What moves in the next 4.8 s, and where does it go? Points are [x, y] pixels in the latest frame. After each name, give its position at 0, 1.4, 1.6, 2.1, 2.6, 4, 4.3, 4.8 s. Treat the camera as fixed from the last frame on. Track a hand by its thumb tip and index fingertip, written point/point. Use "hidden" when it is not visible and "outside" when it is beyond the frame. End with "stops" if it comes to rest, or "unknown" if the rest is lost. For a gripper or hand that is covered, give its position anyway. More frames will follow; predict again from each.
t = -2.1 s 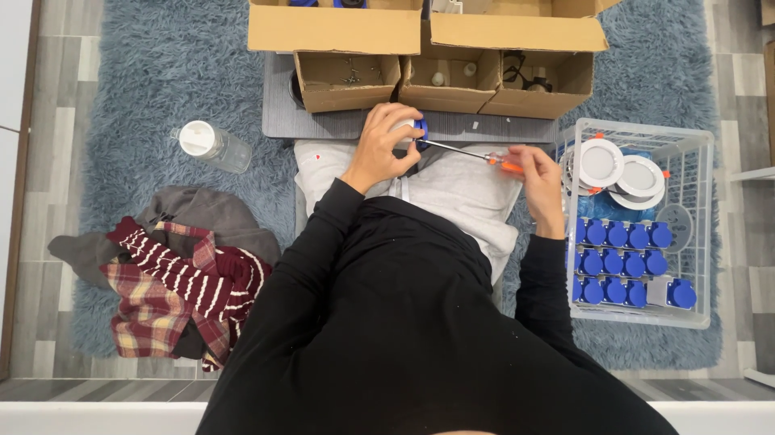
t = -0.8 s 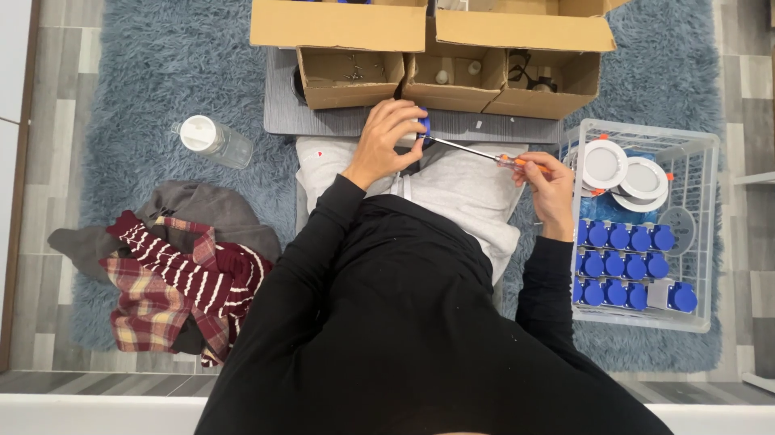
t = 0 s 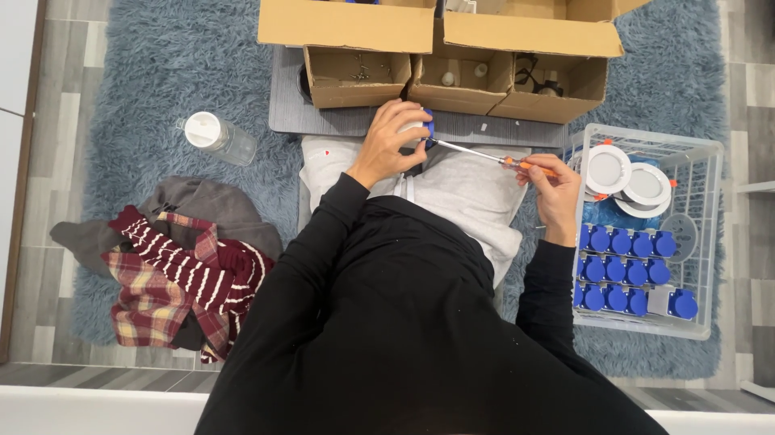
orange-handled screwdriver: [503, 160] [480, 178] [471, 172] [433, 179] [432, 182] [453, 196] stops
blue lidded socket with black back: [429, 129] [428, 129] [428, 129] [428, 129] [425, 134] [431, 171] [439, 186] [427, 184]
left hand: [426, 139]/[430, 135] [405, 107]/[413, 100] [374, 83]/[376, 80] [404, 117]/[403, 108] [413, 157]/[433, 128] [445, 193]/[442, 166] [450, 207]/[448, 177] [438, 205]/[430, 176]
right hand: [533, 164]/[528, 158] [502, 178]/[502, 171] [486, 177]/[487, 171] [442, 197]/[437, 192] [434, 197]/[433, 186] [455, 177]/[455, 162] [457, 169]/[451, 161] [467, 172]/[464, 170]

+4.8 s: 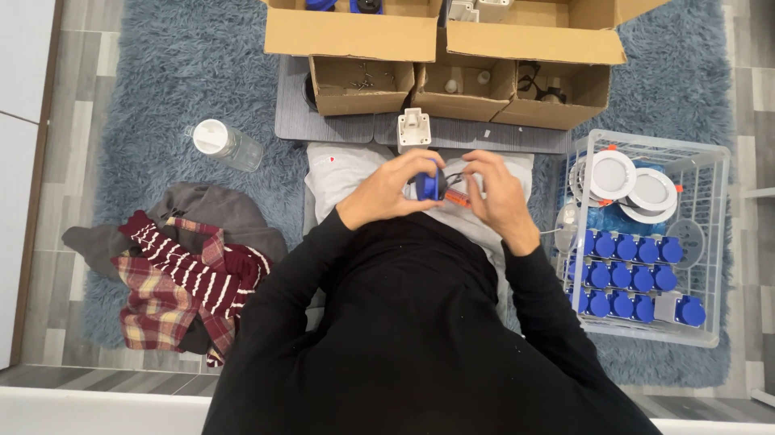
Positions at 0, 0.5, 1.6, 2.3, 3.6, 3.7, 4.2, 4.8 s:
orange-handled screwdriver: [448, 195] [448, 195] [450, 193] [459, 200] [440, 204] [438, 208] [433, 208] [431, 212]
blue lidded socket with black back: [430, 185] [405, 169] [386, 155] [377, 158] [368, 154] [365, 155] [360, 154] [370, 154]
left hand: [441, 206]/[432, 177] [414, 188]/[398, 159] [367, 144]/[393, 135] [389, 149]/[391, 148] [388, 138]/[384, 153] [386, 138]/[383, 154] [382, 135]/[375, 150] [393, 137]/[384, 154]
right hand: [470, 173]/[466, 171] [586, 98]/[594, 81] [466, 210]/[460, 191] [463, 216]/[463, 197] [446, 217]/[443, 199] [454, 214]/[439, 206] [444, 219]/[435, 208] [444, 220]/[431, 219]

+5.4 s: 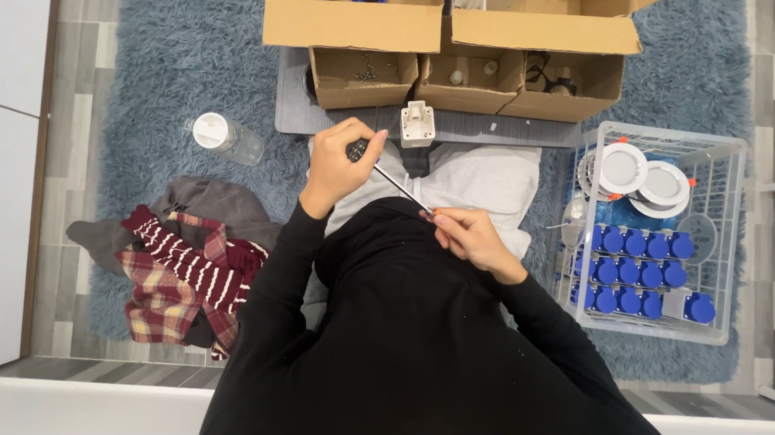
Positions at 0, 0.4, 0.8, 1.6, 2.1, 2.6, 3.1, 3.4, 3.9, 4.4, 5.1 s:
blue lidded socket with black back: [358, 150] [356, 146] [360, 145] [359, 150] [353, 155] [334, 141] [370, 150] [403, 168] [408, 189] [408, 201] [404, 205]
left hand: [384, 131]/[376, 149] [380, 127]/[373, 141] [382, 125]/[374, 140] [375, 124]/[369, 147] [365, 128]/[364, 153] [364, 143]/[343, 122] [391, 156]/[382, 132] [390, 149]/[412, 148] [400, 160]/[424, 170] [398, 170]/[411, 199] [390, 165]/[416, 187]
right hand: [442, 214]/[426, 213] [441, 214]/[431, 200] [441, 219]/[433, 202] [434, 222]/[425, 208] [436, 219]/[424, 207] [437, 221]/[431, 202] [442, 196]/[439, 181] [404, 206]/[416, 161] [393, 205]/[406, 163] [434, 207]/[418, 185] [389, 227]/[403, 185]

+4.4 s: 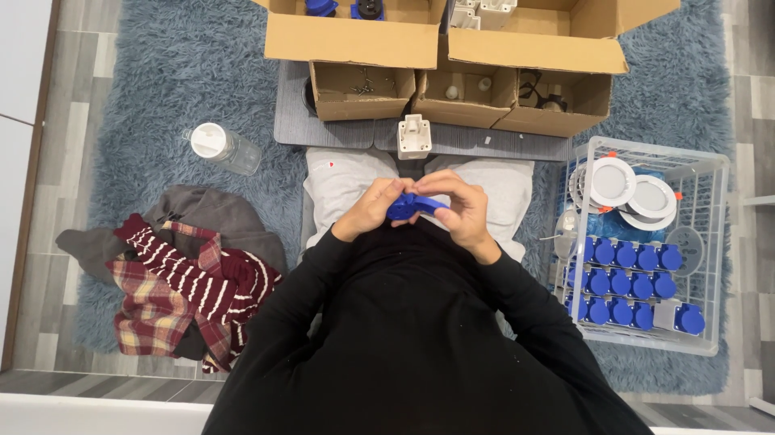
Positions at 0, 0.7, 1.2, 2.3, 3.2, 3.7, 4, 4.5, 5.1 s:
left hand: [399, 176]/[411, 205] [391, 171]/[417, 193] [397, 180]/[416, 212] [408, 185]/[423, 221] [400, 177]/[425, 188] [402, 175]/[427, 180] [406, 175]/[427, 186] [406, 182]/[424, 205] [403, 176]/[426, 198]
right hand: [435, 212]/[418, 191] [390, 232]/[404, 190] [422, 217]/[416, 193] [447, 204]/[427, 192] [395, 209]/[411, 182] [396, 205]/[409, 181] [391, 209]/[411, 183] [424, 232]/[423, 196] [392, 225]/[414, 194]

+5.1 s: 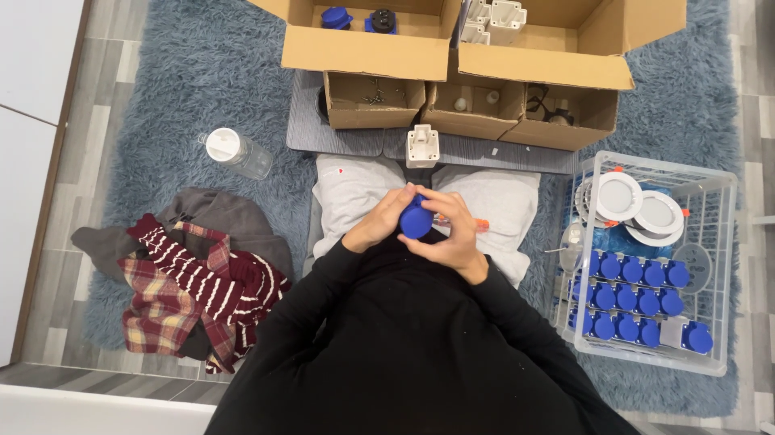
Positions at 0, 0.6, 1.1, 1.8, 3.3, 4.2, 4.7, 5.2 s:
blue lidded socket with black back: [415, 217] [420, 198] [401, 140] [388, 24] stops
white square socket housing: [423, 146] [423, 146] [423, 146] [423, 146] [425, 146] [429, 150] [431, 151] [437, 153]
tiny white plastic piece: [494, 151] [494, 151] [494, 151] [494, 151] [494, 151] hidden hidden [460, 156]
left hand: [410, 182]/[433, 205] [430, 204]/[429, 175] [411, 134]/[417, 114] [385, 62]/[383, 43] [445, 161]/[427, 130] [450, 169]/[423, 128] [443, 169]/[427, 129] [440, 173]/[427, 131]
right hand: [398, 231]/[421, 200] [409, 214]/[436, 190] [423, 210]/[441, 180] [454, 175]/[459, 157] [448, 175]/[451, 156] [477, 170]/[482, 153] [477, 169]/[468, 165] [466, 155]/[463, 150]

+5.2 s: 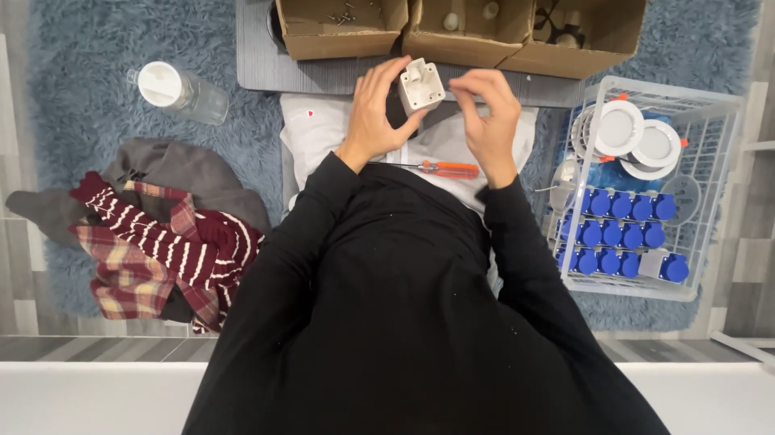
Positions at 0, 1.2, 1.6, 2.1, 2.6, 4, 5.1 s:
white square socket housing: [420, 87] [412, 98] [413, 97] [416, 93] [419, 100] [412, 99] [411, 102]
left hand: [424, 112]/[408, 58] [424, 118]/[410, 62] [423, 118]/[409, 63] [424, 119]/[409, 61] [427, 119]/[410, 82] [424, 119]/[414, 72] [425, 122]/[414, 74]
right hand: [455, 92]/[452, 86] [413, 80]/[407, 76] [412, 79]/[406, 74] [415, 84]/[411, 80] [425, 84]/[422, 82] [415, 78]/[410, 77] [413, 83]/[411, 79]

